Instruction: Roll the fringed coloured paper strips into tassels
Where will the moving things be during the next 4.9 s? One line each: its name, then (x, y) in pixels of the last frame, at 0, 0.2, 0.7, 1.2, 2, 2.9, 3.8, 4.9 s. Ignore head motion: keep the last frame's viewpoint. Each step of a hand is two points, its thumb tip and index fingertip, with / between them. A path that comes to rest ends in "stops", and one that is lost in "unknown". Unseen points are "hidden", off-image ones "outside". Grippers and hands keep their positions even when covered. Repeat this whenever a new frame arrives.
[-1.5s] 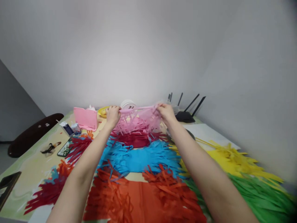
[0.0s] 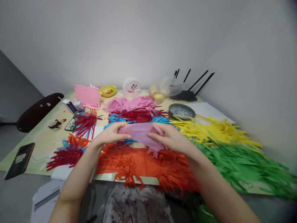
pink fringed paper strip: (139, 133) (142, 138) (143, 141) (143, 143) (143, 143) (143, 143) (142, 148) (140, 146)
left hand: (133, 137)/(128, 134) (133, 133)/(131, 130) (128, 141)/(134, 147) (136, 142)/(130, 144) (135, 143)/(128, 143) (131, 140)/(134, 142) (133, 149)/(132, 149) (134, 146)/(130, 150)
right hand: (148, 134)/(153, 136) (150, 133)/(150, 135) (156, 138)/(155, 144) (159, 144)/(150, 151) (149, 141)/(155, 144) (155, 143)/(153, 144) (150, 148)/(148, 147) (149, 148)/(147, 149)

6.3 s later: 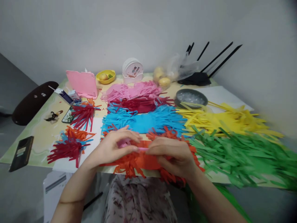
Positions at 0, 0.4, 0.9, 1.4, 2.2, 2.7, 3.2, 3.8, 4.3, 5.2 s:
pink fringed paper strip: (141, 149) (150, 148) (144, 146) (140, 113) (128, 122) (127, 129) (129, 130) (132, 130) (129, 137) (133, 156)
small clear plastic fastener: hidden hidden hidden hidden hidden hidden hidden (184, 89) (139, 130) (142, 141)
left hand: (137, 148)/(139, 147) (134, 142)/(139, 143) (135, 126)/(139, 125) (138, 105)/(138, 104) (130, 111)/(129, 112) (132, 117)/(130, 120) (135, 119)/(133, 121) (138, 118)/(136, 121) (136, 129)/(137, 129) (139, 140)/(142, 140)
right hand: (156, 152)/(146, 157) (146, 144)/(139, 140) (137, 131)/(134, 131) (143, 105)/(141, 105) (179, 98)/(182, 96) (177, 100)/(179, 98) unknown

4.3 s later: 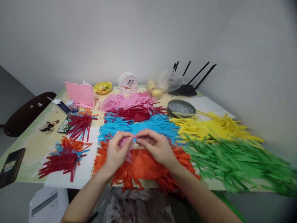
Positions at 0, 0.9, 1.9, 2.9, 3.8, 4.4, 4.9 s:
pink fringed paper strip: (126, 146) (131, 165) (138, 164) (115, 154) (79, 124) stops
pink fringed paper strip: hidden hidden hidden hidden (121, 102) (116, 92) (133, 120)
small clear plastic fastener: (135, 139) (139, 149) (140, 149) hidden hidden hidden hidden
left hand: (132, 138)/(134, 138) (136, 149)/(139, 149) (141, 150)/(138, 151) (103, 140)/(104, 141) (103, 109)/(101, 105) (103, 84)/(103, 84) (122, 121)/(121, 121)
right hand: (136, 140)/(136, 138) (139, 146)/(138, 147) (141, 147)/(139, 149) (134, 152)/(132, 146) (120, 111)/(118, 112) (118, 102)/(121, 87) (141, 117)/(138, 107)

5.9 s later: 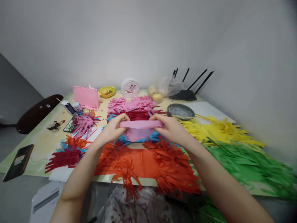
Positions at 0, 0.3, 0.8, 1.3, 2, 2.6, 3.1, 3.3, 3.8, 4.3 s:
pink fringed paper strip: (140, 128) (143, 134) (145, 133) (145, 139) (145, 137) (144, 138) (144, 138) (145, 139) (144, 140) (144, 142)
left hand: (125, 128)/(128, 126) (126, 130)/(135, 126) (127, 137)/(132, 139) (140, 142)/(133, 143) (137, 138)/(132, 138) (131, 136)/(132, 141) (135, 140)/(135, 138) (135, 140)/(132, 142) (134, 139)/(136, 144) (137, 142)/(135, 144)
right hand: (156, 127)/(151, 125) (161, 130)/(151, 126) (163, 132)/(161, 137) (161, 135)/(157, 146) (150, 138)/(156, 142) (158, 138)/(157, 143) (154, 138)/(151, 134) (154, 139)/(155, 140) (157, 140)/(152, 144) (153, 142)/(153, 144)

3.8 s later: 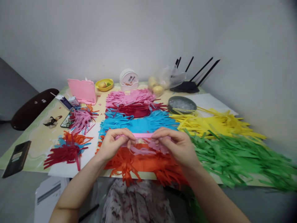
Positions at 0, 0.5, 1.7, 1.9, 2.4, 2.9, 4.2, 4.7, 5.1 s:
pink fringed paper strip: (143, 136) (143, 138) (142, 139) (141, 142) (151, 137) (136, 132) (131, 121) (122, 137) (119, 147)
small clear plastic fastener: hidden hidden hidden hidden hidden hidden hidden (126, 129) (127, 144)
left hand: (132, 136)/(135, 141) (136, 138)/(133, 140) (133, 138)/(135, 142) (132, 140)/(133, 145) (136, 134)/(140, 134) (131, 125)/(136, 124) (131, 113)/(132, 114) (125, 129)/(126, 131) (125, 142)/(126, 143)
right hand: (157, 136)/(152, 140) (153, 137)/(152, 140) (155, 141)/(149, 143) (157, 146)/(148, 149) (148, 137)/(141, 129) (137, 131)/(134, 131) (176, 97)/(177, 101) (126, 131)/(126, 130) (126, 141)/(126, 144)

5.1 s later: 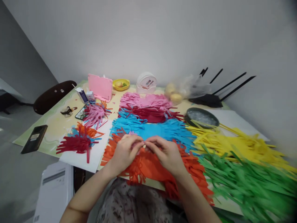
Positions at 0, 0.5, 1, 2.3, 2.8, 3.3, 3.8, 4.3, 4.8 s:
pink fringed paper strip: (136, 147) (139, 153) (139, 158) (115, 111) hidden hidden hidden hidden hidden
left hand: (144, 143)/(143, 144) (144, 149)/(143, 146) (145, 152)/(144, 149) unknown
right hand: (145, 143)/(143, 146) (148, 145)/(147, 148) (149, 146)/(153, 156) (266, 175)/(247, 172) (253, 151)/(250, 142) (253, 151)/(245, 147) (259, 149)/(249, 145) (256, 147)/(253, 150) (261, 147)/(257, 143)

